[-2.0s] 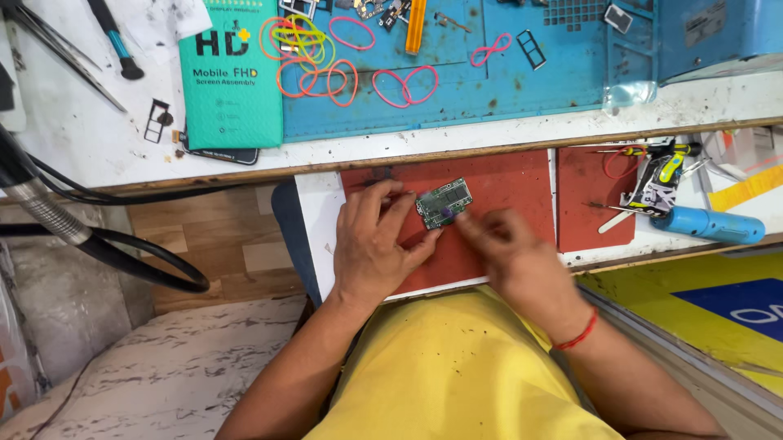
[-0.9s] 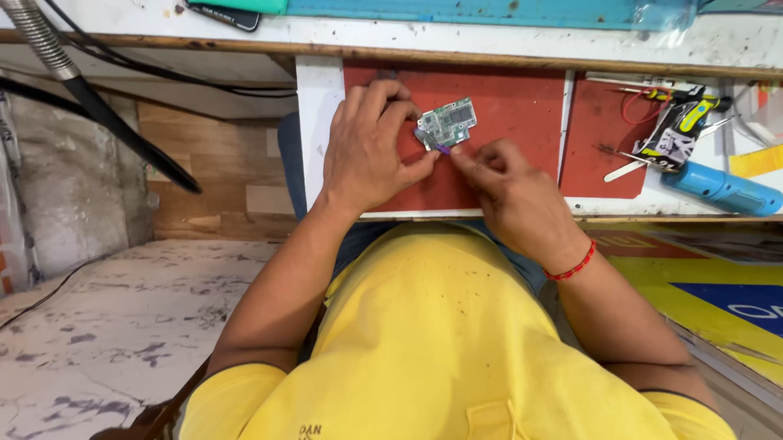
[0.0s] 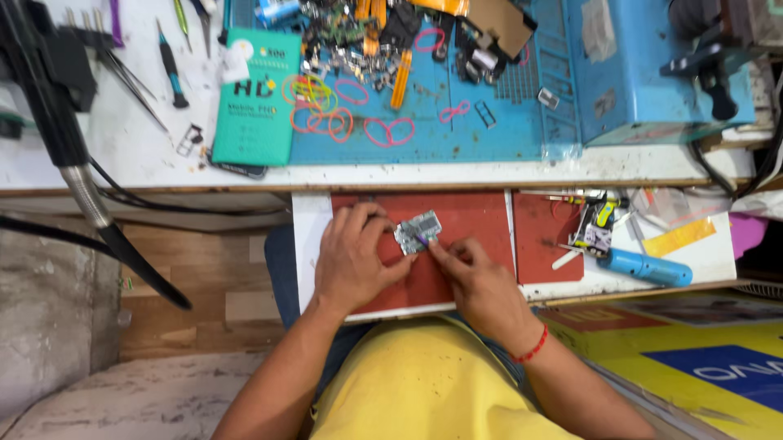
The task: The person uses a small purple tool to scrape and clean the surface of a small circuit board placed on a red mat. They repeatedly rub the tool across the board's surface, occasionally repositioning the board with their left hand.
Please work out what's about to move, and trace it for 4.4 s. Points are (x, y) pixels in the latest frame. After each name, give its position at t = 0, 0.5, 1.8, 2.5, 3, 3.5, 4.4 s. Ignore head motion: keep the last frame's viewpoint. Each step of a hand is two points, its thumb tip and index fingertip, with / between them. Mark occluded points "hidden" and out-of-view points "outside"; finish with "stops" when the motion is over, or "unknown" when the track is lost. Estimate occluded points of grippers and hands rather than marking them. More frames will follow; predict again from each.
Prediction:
small purple brush: (422, 240) (419, 236) (431, 237) (432, 234) (415, 249) (445, 236) (445, 233)
right hand: (456, 273)/(432, 242) (451, 267)/(430, 240) (470, 276)/(439, 243) (475, 272)/(440, 240) (462, 278)/(431, 249) (486, 276)/(456, 238) (478, 272)/(454, 235)

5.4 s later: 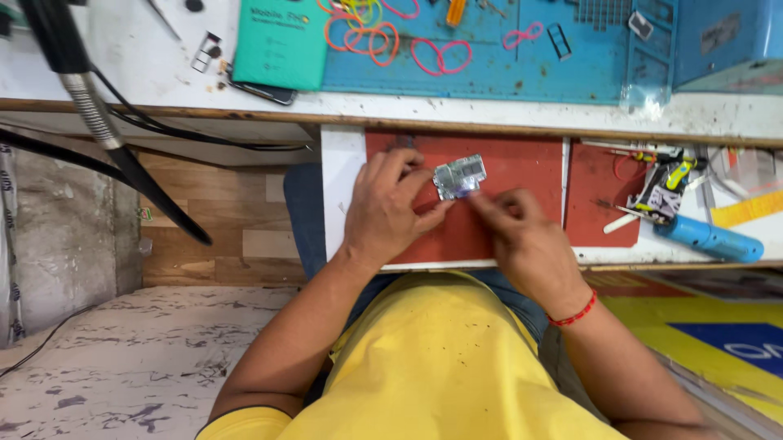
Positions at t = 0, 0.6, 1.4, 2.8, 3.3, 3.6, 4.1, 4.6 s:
small purple brush: (462, 192) (464, 182) (466, 179) (453, 186) (468, 162) (461, 196) (480, 164) (462, 174)
green HD screen packet: (281, 38) (282, 5) hidden outside stops
left hand: (446, 207)/(432, 173) (321, 76)/(285, 32) (426, 183)/(417, 130) (441, 204)/(428, 168) (438, 203)/(424, 171) (439, 202)/(426, 171) (442, 203)/(428, 170) (437, 202)/(417, 168)
right hand: (502, 228)/(472, 191) (492, 216)/(477, 189) (502, 220)/(477, 184) (493, 225)/(466, 190) (496, 206)/(479, 170) (509, 235)/(471, 199) (518, 214)/(489, 169) (498, 217)/(471, 177)

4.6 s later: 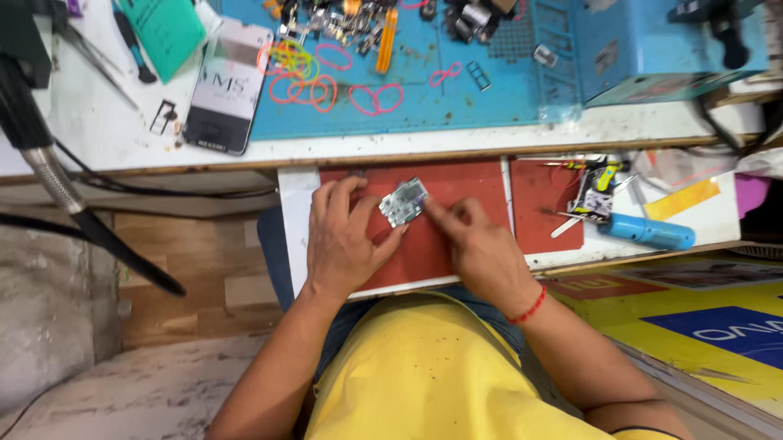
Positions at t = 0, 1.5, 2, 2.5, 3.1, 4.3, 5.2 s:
small purple brush: (421, 199) (425, 188) (434, 185) (430, 183) (407, 220) (433, 190) (425, 190)
left hand: (400, 228)/(376, 198) (421, 238)/(398, 192) unknown
right hand: (461, 235)/(429, 201) (458, 229)/(432, 193) (460, 217)/(439, 191) (454, 214)/(437, 190) (464, 241)/(428, 213) (468, 235)/(431, 203) (456, 234)/(428, 199)

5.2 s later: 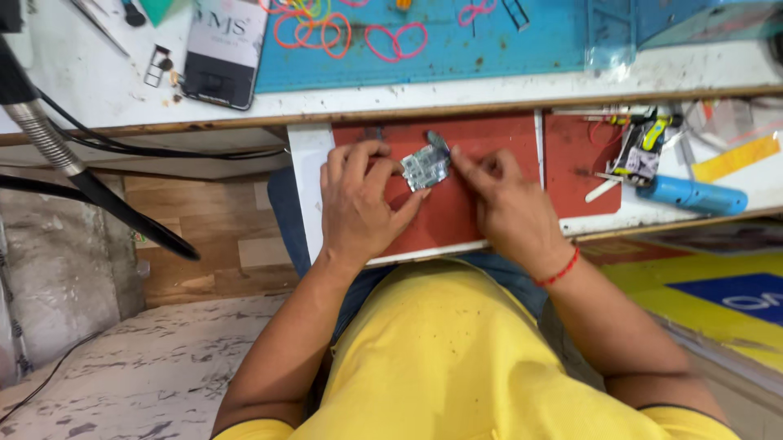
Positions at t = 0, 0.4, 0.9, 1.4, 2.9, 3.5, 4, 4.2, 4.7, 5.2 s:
small purple brush: (445, 149) (426, 178) (446, 150) (460, 147) (462, 151) (441, 172) (429, 183) (450, 153) (444, 167) (434, 178)
left hand: (421, 196)/(398, 172) (418, 195)/(396, 173) (420, 195)/(397, 162) (419, 192)/(397, 161) (424, 195)/(403, 165) (424, 195)/(399, 160) (425, 194)/(404, 164) (428, 190)/(405, 161) (429, 190)/(408, 158) (428, 189)/(406, 154)
right hand: (478, 197)/(448, 160) (470, 209)/(439, 174) (480, 204)/(445, 168) (495, 195)/(466, 159) (501, 196)/(473, 157) (482, 194)/(447, 166) (487, 200)/(449, 169) (489, 189)/(458, 158) (494, 194)/(460, 162) (491, 196)/(452, 165)

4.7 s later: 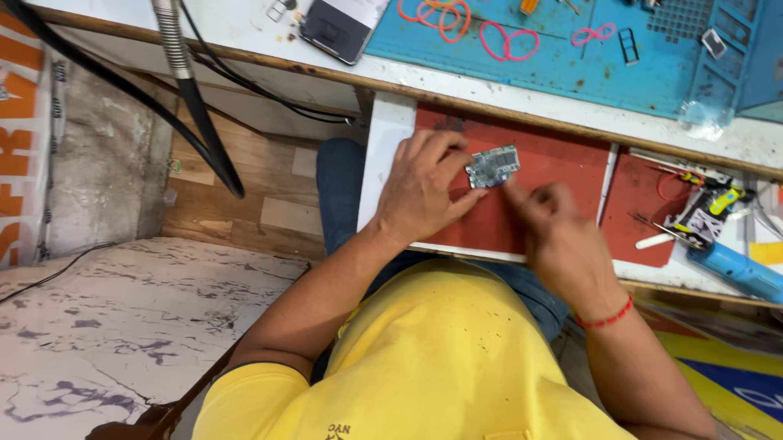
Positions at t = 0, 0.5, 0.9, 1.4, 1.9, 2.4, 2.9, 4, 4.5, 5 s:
small purple brush: (499, 178) (486, 187) (522, 157) (524, 152) (492, 180) (486, 186) (477, 184) (477, 186) (474, 179) (482, 185)
left hand: (479, 196)/(470, 160) (479, 195)/(469, 155) (478, 196)/(467, 154) (476, 195)/(466, 158) (473, 194)/(462, 156) (469, 192)/(458, 157) stops
right hand: (540, 218)/(517, 178) (537, 219)/(509, 178) (539, 216)/(518, 173) (541, 209)/(521, 169) (530, 216)/(507, 176) (533, 230)/(509, 184) (518, 219)/(498, 180) (524, 220)/(499, 177) (520, 217)/(495, 174) (514, 222)/(497, 183)

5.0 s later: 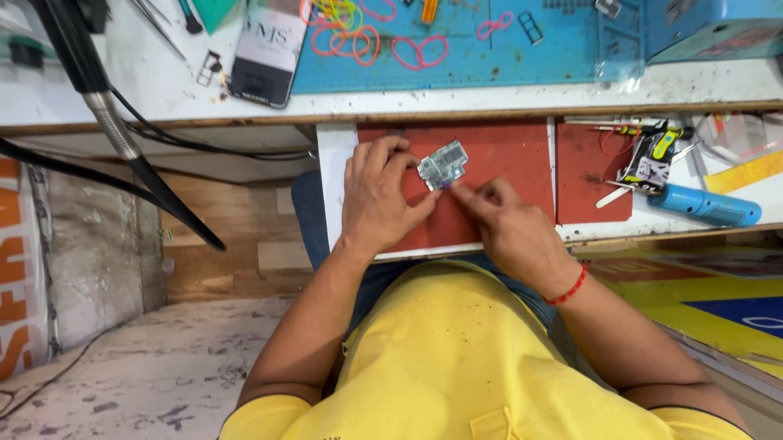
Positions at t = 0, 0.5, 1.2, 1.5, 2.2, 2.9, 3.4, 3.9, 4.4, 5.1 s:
small purple brush: (445, 183) (447, 178) (442, 181) (460, 152) (454, 152) (453, 162) (461, 183) (469, 154) (474, 171) (458, 173)
right hand: (485, 211)/(458, 178) (483, 207)/(458, 174) (479, 212)/(452, 176) (488, 206)/(461, 168) (490, 204)/(461, 166) (492, 209)/(460, 175) (495, 211)/(465, 176) (505, 205)/(474, 171) (509, 208)/(480, 173) (500, 207)/(472, 173)

